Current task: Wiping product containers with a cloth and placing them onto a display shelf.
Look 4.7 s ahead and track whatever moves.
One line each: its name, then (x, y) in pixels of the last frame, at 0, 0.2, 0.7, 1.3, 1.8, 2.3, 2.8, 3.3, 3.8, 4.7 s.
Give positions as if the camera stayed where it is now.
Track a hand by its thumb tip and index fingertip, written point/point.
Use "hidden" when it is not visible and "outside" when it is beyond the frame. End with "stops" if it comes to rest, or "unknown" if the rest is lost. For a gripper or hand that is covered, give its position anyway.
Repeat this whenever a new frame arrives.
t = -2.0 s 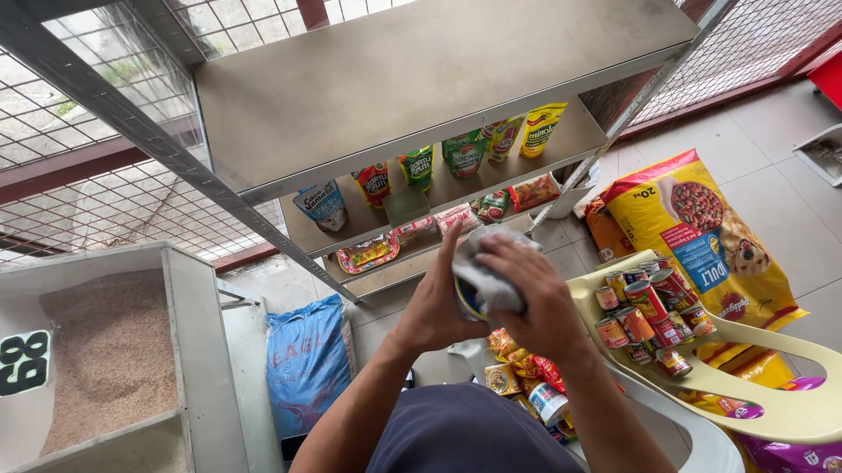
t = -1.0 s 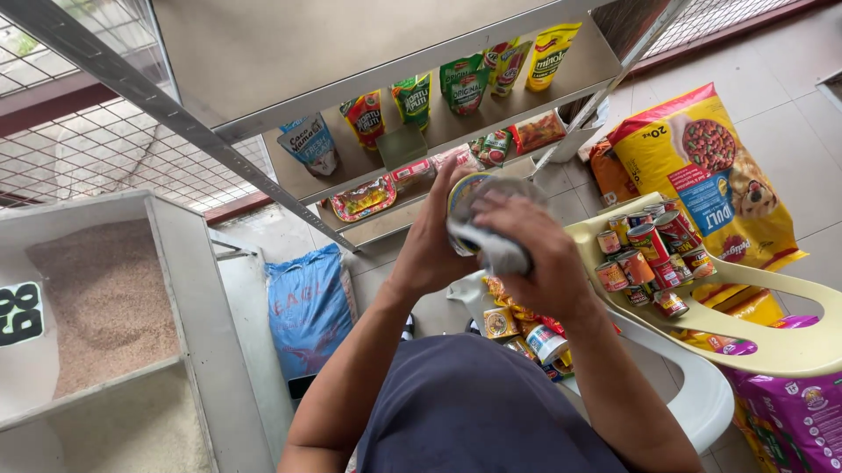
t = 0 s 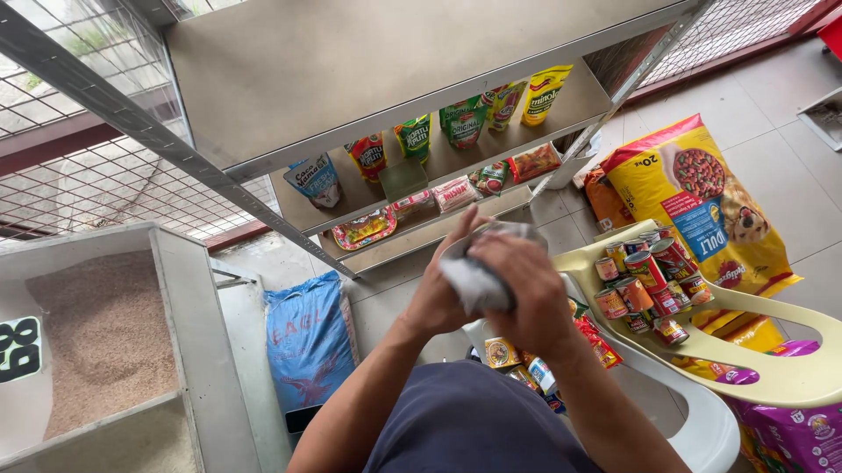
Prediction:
yellow-rimmed Cup Noodles cup: (476, 258) (471, 251) (462, 241) (476, 241) (482, 249) (490, 263) (471, 268) (504, 271) (487, 258) (517, 277)
grey wiping cloth: (479, 273) (498, 291) (487, 273) (521, 257) (536, 249) (537, 227) (496, 282) (535, 266) (525, 269) (556, 230)
left hand: (504, 309)/(472, 205) (488, 295)/(450, 201) (446, 224)/(486, 227) (455, 227)/(492, 228) (464, 235)/(491, 233) (506, 291)/(482, 212) (458, 228)/(494, 247) (511, 303)/(505, 237) (490, 285)/(473, 217) (531, 322)/(499, 241)
right hand: (486, 281)/(484, 243) (494, 306)/(486, 276) (464, 309)/(506, 240) (492, 267)/(537, 228) (516, 253)/(542, 225) (552, 226)/(540, 211) (480, 295)/(512, 253) (527, 262)/(513, 238) (496, 287)/(523, 239) (569, 245)/(534, 235)

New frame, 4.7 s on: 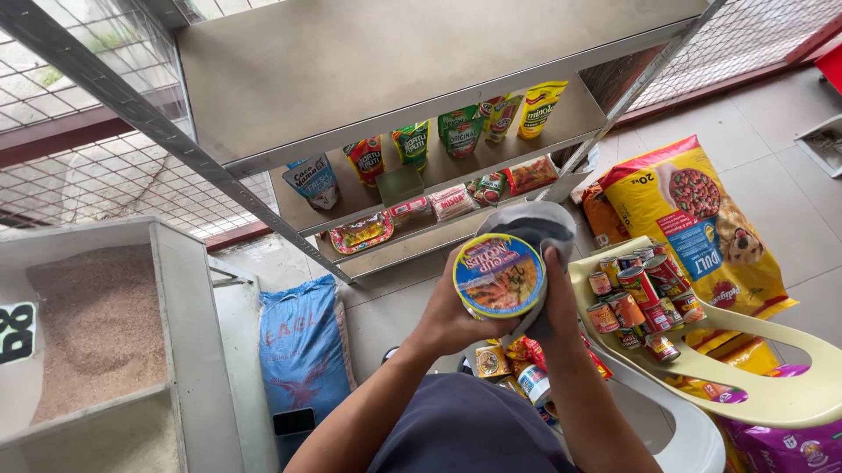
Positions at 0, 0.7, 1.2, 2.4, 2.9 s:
yellow-rimmed Cup Noodles cup: (500, 279) (536, 259) (459, 238) (343, 216) (391, 238)
grey wiping cloth: (542, 236) (555, 238) (503, 239) (385, 290) (449, 312)
left hand: (511, 324)/(484, 243) (546, 278)/(499, 236) (453, 257)/(430, 233) (350, 213)/(351, 188) (417, 275)/(388, 213)
right hand: (554, 251)/(521, 240) (563, 243)/(524, 232) (492, 251)/(492, 222) (391, 289)/(387, 249) (459, 304)/(448, 273)

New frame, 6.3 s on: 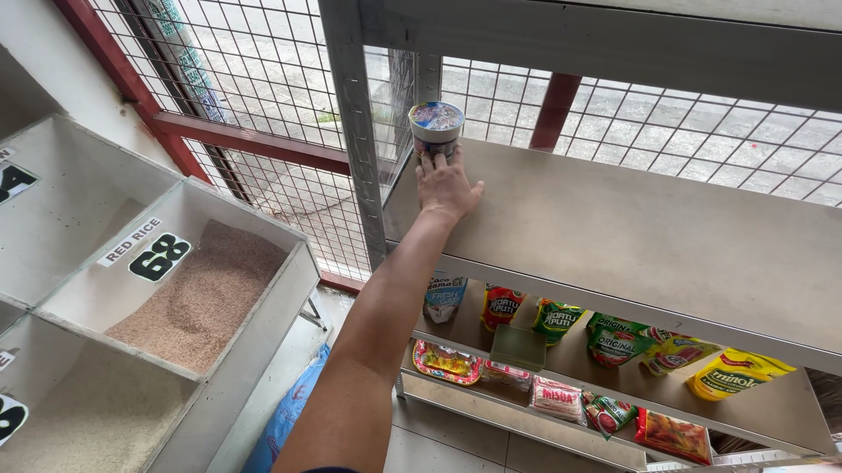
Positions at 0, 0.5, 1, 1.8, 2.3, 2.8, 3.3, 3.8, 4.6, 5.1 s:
yellow-rimmed Cup Noodles cup: (435, 131) (393, 133) stops
left hand: (477, 186)/(451, 142) (550, 291)/(541, 254) outside outside outside outside outside outside outside outside

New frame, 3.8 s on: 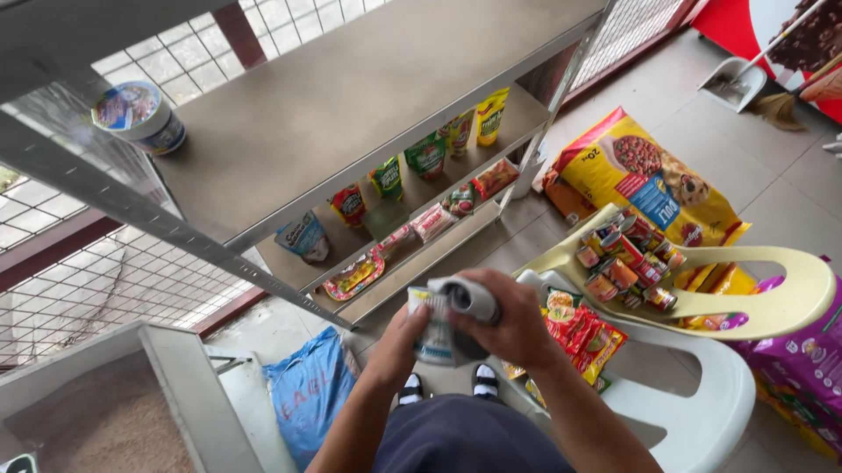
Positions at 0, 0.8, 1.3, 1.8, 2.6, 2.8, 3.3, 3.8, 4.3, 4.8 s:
grey wiping cloth: (470, 309) (461, 276) (497, 234) (505, 203) (506, 174) (487, 190) (475, 192) (456, 207) (458, 210) (489, 200)
white noodle cup with light blue lid: (435, 326) (432, 278) (452, 256) (463, 234) (457, 215) (450, 209) (445, 211) (430, 231) (431, 225) (452, 224)
left hand: (421, 308)/(439, 297) (420, 257)/(440, 255) (440, 248)/(451, 233) (456, 217)/(455, 199) (453, 201)/(444, 182) (448, 196)/(436, 174) (432, 195)/(427, 173) (423, 199)/(431, 184) (430, 194)/(429, 177) (429, 193)/(436, 170)
right hand: (444, 334)/(455, 280) (432, 283)/(453, 231) (476, 235)/(490, 201) (493, 208)/(501, 162) (482, 184)/(502, 145) (477, 191)/(507, 140) (464, 204)/(476, 145) (458, 234)/(457, 158) (453, 232)/(450, 168) (462, 207)/(491, 145)

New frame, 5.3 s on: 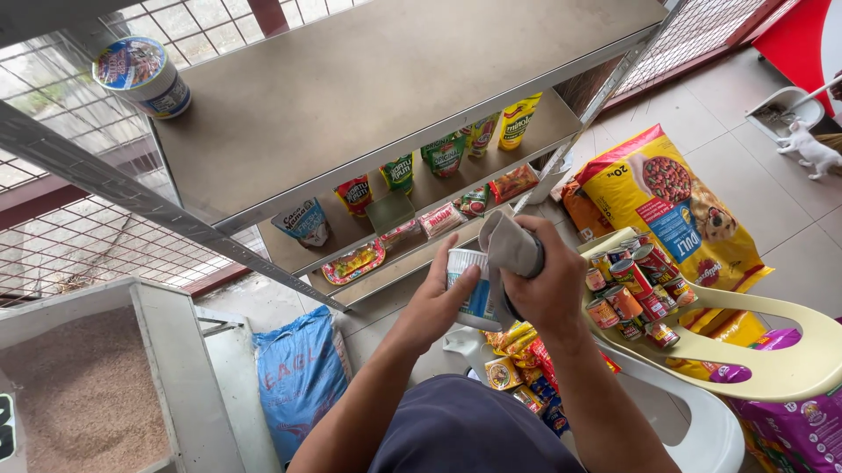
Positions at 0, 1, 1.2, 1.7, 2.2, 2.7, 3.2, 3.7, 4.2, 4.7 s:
grey wiping cloth: (510, 252) (513, 261) (480, 275) (494, 270) (502, 282) (528, 264) (519, 268) (509, 283) (500, 293) (496, 290)
white noodle cup with light blue lid: (472, 288) (475, 292) (455, 276) (469, 295) (464, 293) (481, 290) (474, 296) (466, 292) (467, 288) (472, 294)
left hand: (471, 267)/(466, 238) (472, 262)/(478, 246) (471, 262)/(460, 230) (475, 267)/(464, 237) (453, 248)/(460, 236) (465, 258)/(475, 245) (465, 270)/(479, 245) (479, 294)/(467, 232) (492, 340)/(466, 225) (499, 340)/(480, 233)
right hand: (497, 259)/(512, 224) (497, 261)/(512, 236) (463, 290)/(498, 245) (473, 275)/(508, 232) (479, 304)/(495, 236) (496, 270)/(521, 235) (494, 271)/(516, 235) (501, 282)/(504, 241) (506, 315)/(486, 263) (510, 306)/(496, 255)

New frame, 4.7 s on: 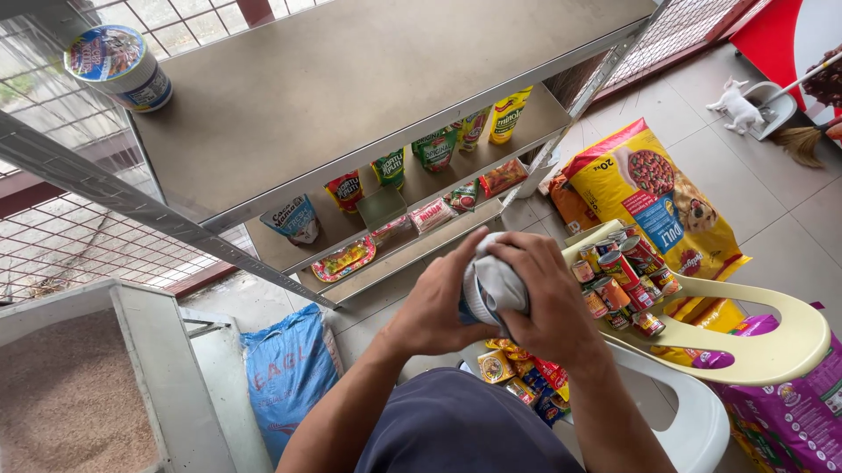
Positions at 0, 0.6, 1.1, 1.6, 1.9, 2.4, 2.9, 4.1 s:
grey wiping cloth: (496, 285) (494, 321) (494, 318) (487, 335) (507, 291) (443, 317) (435, 384) (549, 336)
white noodle cup with light blue lid: (471, 289) (480, 267) (477, 265) (465, 268) (462, 297) (421, 348) (399, 345) (497, 298)
left hand: (498, 336)/(479, 228) (486, 328)/(465, 217) (485, 331)/(460, 210) (476, 334)/(445, 214) (468, 358)/(449, 228) (426, 399)/(428, 260) (401, 404)/(400, 259) (509, 340)/(482, 261)
right hand: (510, 301)/(497, 250) (508, 338)/(487, 292) (498, 323)/(488, 289) (488, 344)/(478, 311) (501, 309)/(496, 273) (440, 338)/(429, 287) (428, 423)/(417, 392) (545, 313)/(545, 310)

